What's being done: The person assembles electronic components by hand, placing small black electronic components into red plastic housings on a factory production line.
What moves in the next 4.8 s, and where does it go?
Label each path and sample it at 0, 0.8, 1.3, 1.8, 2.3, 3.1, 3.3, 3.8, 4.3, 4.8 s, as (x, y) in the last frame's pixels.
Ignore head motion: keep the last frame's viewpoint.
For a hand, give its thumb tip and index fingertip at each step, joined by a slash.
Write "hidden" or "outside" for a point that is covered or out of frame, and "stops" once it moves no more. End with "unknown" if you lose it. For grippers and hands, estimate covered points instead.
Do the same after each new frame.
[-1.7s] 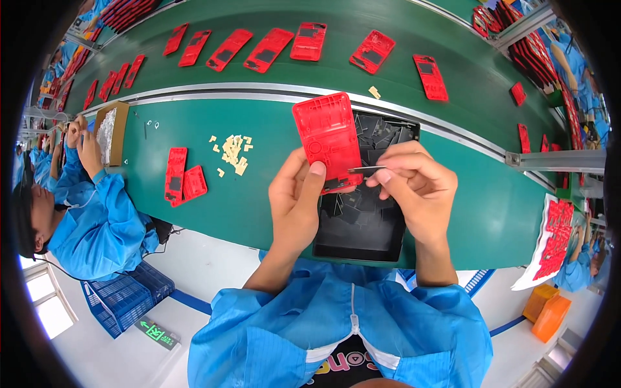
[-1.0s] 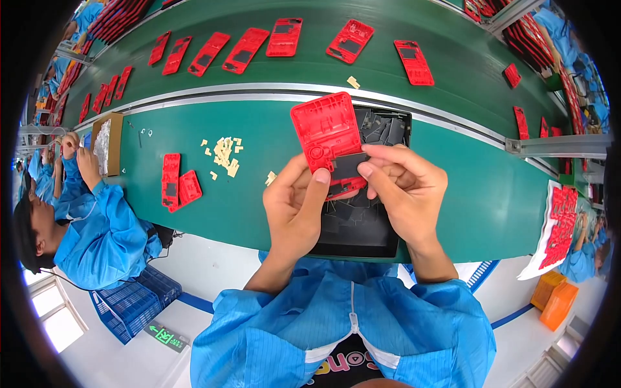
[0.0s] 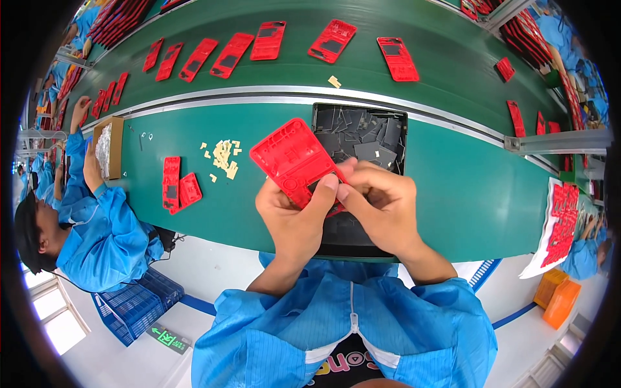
red plastic housing: (296, 165) (444, 57) (405, 58) stops
red plastic housing: (505, 69) (505, 69) (506, 65) (472, 49) (324, 275) (253, 216) (304, 186) (350, 161) (318, 156) (353, 135)
small flat black plate: (316, 187) (446, 67) (407, 66) stops
small flat black plate: hidden hidden hidden hidden hidden (360, 134) (364, 156) (385, 160) (396, 153) (367, 161)
left hand: (329, 178)/(324, 163) (277, 153)/(278, 148) (281, 153)/(284, 155) (281, 153)/(285, 155) (306, 208)/(325, 196) (280, 188)/(284, 163) (331, 175)/(319, 148) (367, 164)/(343, 139) (315, 148)/(323, 119) (338, 155)/(339, 117)
right hand: (336, 191)/(338, 188) (436, 68)/(434, 71) (475, 66)/(495, 62) (475, 69)/(477, 71) (373, 232)/(367, 224) (375, 119)/(391, 124) (366, 168)/(386, 161) (394, 169)/(397, 152) (403, 160)/(409, 149) (383, 166)/(385, 151)

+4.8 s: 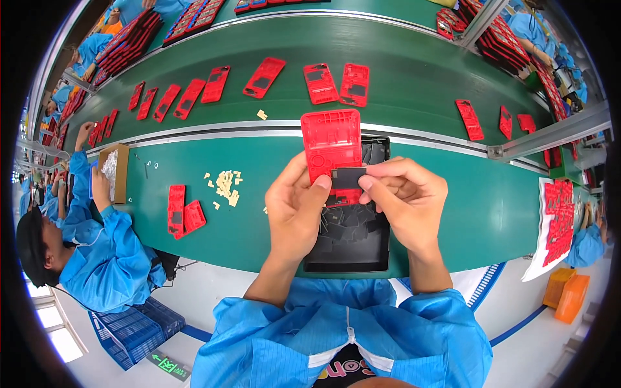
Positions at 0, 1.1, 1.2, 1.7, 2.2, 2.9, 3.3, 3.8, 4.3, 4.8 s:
red plastic housing: (333, 155) (354, 160) (356, 162) (332, 178) (339, 149) (388, 77) (349, 70) stops
red plastic housing: (470, 119) (470, 119) (470, 119) (470, 119) (470, 119) (470, 119) (470, 119) (428, 99) (290, 115) (277, 115)
small flat black plate: (348, 178) (367, 183) (368, 186) (347, 202) (355, 172) (391, 83) (354, 74) stops
left hand: (326, 176)/(326, 145) (343, 178)/(343, 144) (343, 181)/(344, 146) (356, 189)/(348, 158) (363, 166)/(360, 150) (295, 117)/(288, 117) (279, 126)/(278, 140) (288, 130)/(291, 140) (274, 117)/(283, 110) (273, 124)/(280, 114)
right hand: (365, 184)/(367, 170) (375, 186)/(379, 171) (377, 187)/(380, 172) (360, 200)/(369, 189) (363, 174)/(367, 179) (402, 89)/(400, 95) (391, 84)/(390, 81) (422, 117)/(433, 94) (360, 143)/(357, 122) (338, 167)/(331, 159)

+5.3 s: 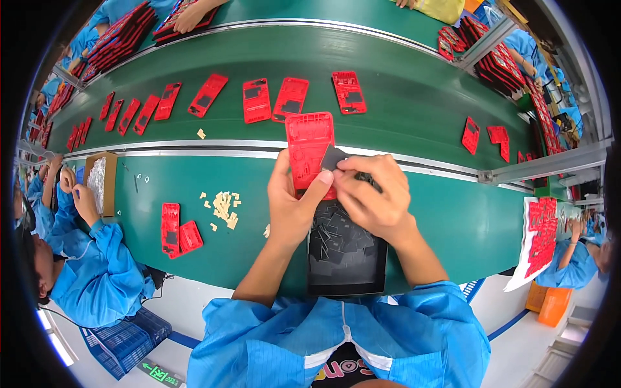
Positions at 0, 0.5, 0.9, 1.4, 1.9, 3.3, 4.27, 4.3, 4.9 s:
red plastic housing: (311, 153) (318, 153) (319, 155) (328, 156) (327, 157) (363, 103) stops
red plastic housing: (496, 134) (496, 134) (496, 134) (496, 134) (496, 134) (496, 134) (471, 121) (470, 121) (459, 107)
small flat black plate: (335, 159) (351, 164) (356, 165) (346, 173) (342, 174) (367, 109) stops
left hand: (323, 169)/(313, 145) (317, 167)/(320, 147) (314, 168)/(314, 147) (324, 175)/(322, 151) (326, 176)/(326, 152) (313, 166)/(307, 149) (309, 161)/(317, 155) stops
right hand: (344, 182)/(347, 177) (363, 171)/(364, 160) (371, 171)/(372, 161) (362, 177)/(361, 167) (357, 180)/(357, 166) (370, 109)/(375, 107) (472, 126)/(487, 142) (471, 125)/(485, 139) (452, 116)/(470, 117)

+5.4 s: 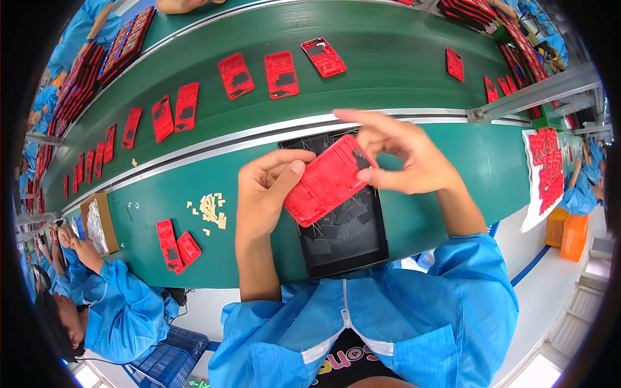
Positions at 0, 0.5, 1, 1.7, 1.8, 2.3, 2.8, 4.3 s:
red plastic housing: (328, 180) (305, 158) (300, 147) (285, 154) (288, 149) (291, 134) (289, 133) (321, 61)
small flat black plate: hidden hidden hidden (333, 152) (330, 147) (318, 142) (316, 147) (326, 66)
left hand: (297, 163)/(306, 150) (280, 154)/(295, 150) (305, 167)/(297, 140) (274, 158)/(275, 133) (281, 159)/(277, 131) (281, 153)/(283, 131) (289, 159)/(280, 127) (271, 152)/(264, 131)
right hand: (369, 175)/(339, 126) (356, 173)/(344, 164) (350, 187)/(340, 176) (340, 159)/(335, 149) (339, 153)/(332, 143) (323, 144)/(321, 135) (320, 149)/(317, 142) (376, 47)/(392, 47)

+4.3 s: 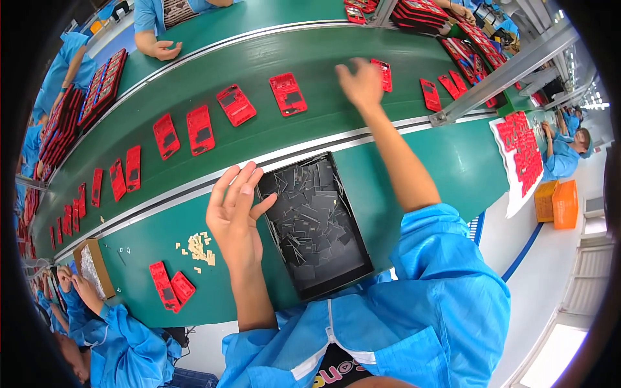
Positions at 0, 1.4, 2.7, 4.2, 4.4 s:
red plastic housing: (382, 76) (256, 172) (267, 164) (254, 189) (257, 190)
small flat black plate: hidden (318, 166) (307, 173) (278, 194) (276, 180)
left hand: (243, 189)/(234, 170) (239, 190)/(241, 172) (251, 187)/(249, 172) (266, 192)/(252, 177) (269, 191)/(252, 177)
right hand: (329, 74)/(344, 70) (305, 196)/(307, 174) (296, 177)/(288, 155) (280, 192)/(278, 182) (284, 193)/(283, 192)

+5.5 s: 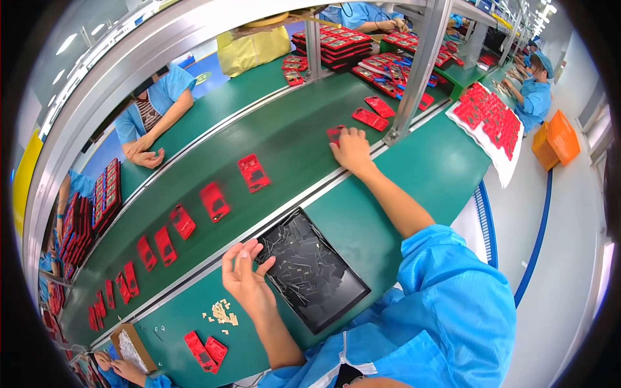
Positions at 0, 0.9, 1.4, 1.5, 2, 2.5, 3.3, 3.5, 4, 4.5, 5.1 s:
red plastic housing: (337, 135) (250, 174) stops
red plastic housing: (370, 118) (277, 249) (225, 251) (224, 251) (228, 248) (222, 248) (212, 247) (210, 249) (218, 258) (263, 165) (249, 177)
red plastic housing: (379, 107) (379, 107) (379, 107) (379, 107) (379, 107) (379, 107) (379, 107) (379, 107) (379, 107) (379, 107) (325, 133)
small flat black plate: hidden hidden hidden hidden (222, 241) (218, 247) (225, 250) (226, 251) (235, 262) (266, 169) (254, 177)
left hand: (241, 252)/(239, 243) (242, 247)/(268, 233) (218, 259)/(226, 247) (220, 258)/(227, 247) (237, 252)/(237, 240) (243, 252)/(238, 243) (247, 254)/(237, 243) (248, 254)/(240, 242) (256, 254)/(250, 248) (251, 248)/(243, 236) (253, 249)/(255, 239)
right hand: (329, 148)/(342, 134) (297, 246)/(270, 254) (284, 239)/(273, 235) (289, 239)/(277, 236) (282, 227)/(274, 215) (272, 234)/(265, 224) (270, 241)/(266, 234) (274, 246)/(260, 237) (270, 260)/(272, 258) (281, 158)/(286, 159) (333, 143)/(333, 132)

